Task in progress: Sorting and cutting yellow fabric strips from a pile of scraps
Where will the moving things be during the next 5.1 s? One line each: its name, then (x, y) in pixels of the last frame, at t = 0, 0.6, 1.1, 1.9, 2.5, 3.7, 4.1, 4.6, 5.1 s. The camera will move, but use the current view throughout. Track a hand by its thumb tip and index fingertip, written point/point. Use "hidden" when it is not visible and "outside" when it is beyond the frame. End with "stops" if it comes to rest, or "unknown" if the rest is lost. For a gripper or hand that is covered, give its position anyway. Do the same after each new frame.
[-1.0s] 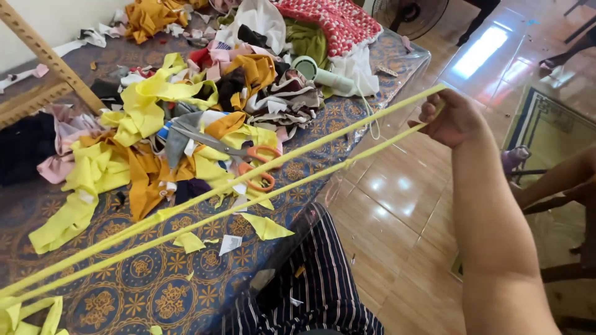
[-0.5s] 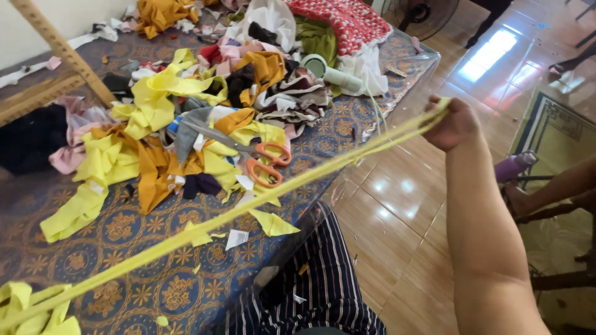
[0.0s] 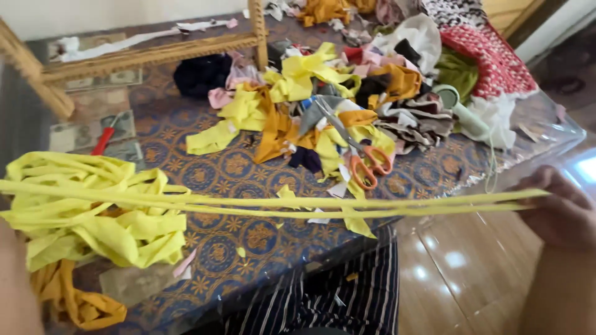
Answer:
long thin yellow fabric strip: (270, 205) (206, 255) (18, 270) (168, 161) (184, 207) (201, 192) (215, 202) (213, 194) (211, 187)
wide yellow fabric strip: (298, 74) (298, 74) (210, 130) (321, 88) (248, 53) (260, 213) (264, 196) (206, 216) (241, 224)
left hand: (38, 204)/(33, 190) (178, 234)/(182, 234) outside (250, 119)/(273, 96) (202, 164)/(203, 158) (234, 185)/(229, 163) (189, 171)/(190, 155) unknown
right hand: (548, 198)/(541, 187) (203, 206)/(199, 200) (165, 140)/(159, 143) outside outside (229, 154)/(227, 154) (329, 169)/(332, 171) (316, 220)/(320, 222) (325, 187)/(321, 174)

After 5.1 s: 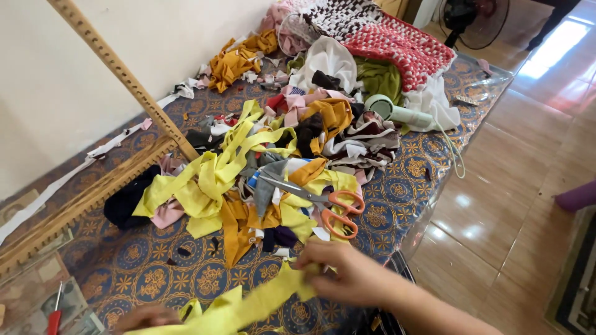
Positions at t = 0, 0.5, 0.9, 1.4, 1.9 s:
long thin yellow fabric strip: (191, 310) (184, 328) stops
wide yellow fabric strip: (247, 307) (238, 293) (237, 285) (234, 289) (228, 293)
left hand: (170, 334)/(175, 307) (237, 301)/(230, 279) (236, 303)/(234, 296) (230, 303)/(229, 302) (239, 302)/(237, 295)
right hand: (309, 280)/(297, 267) (249, 290)/(250, 280) (245, 297)/(241, 281) (249, 288)/(239, 272) (246, 297)/(241, 289)

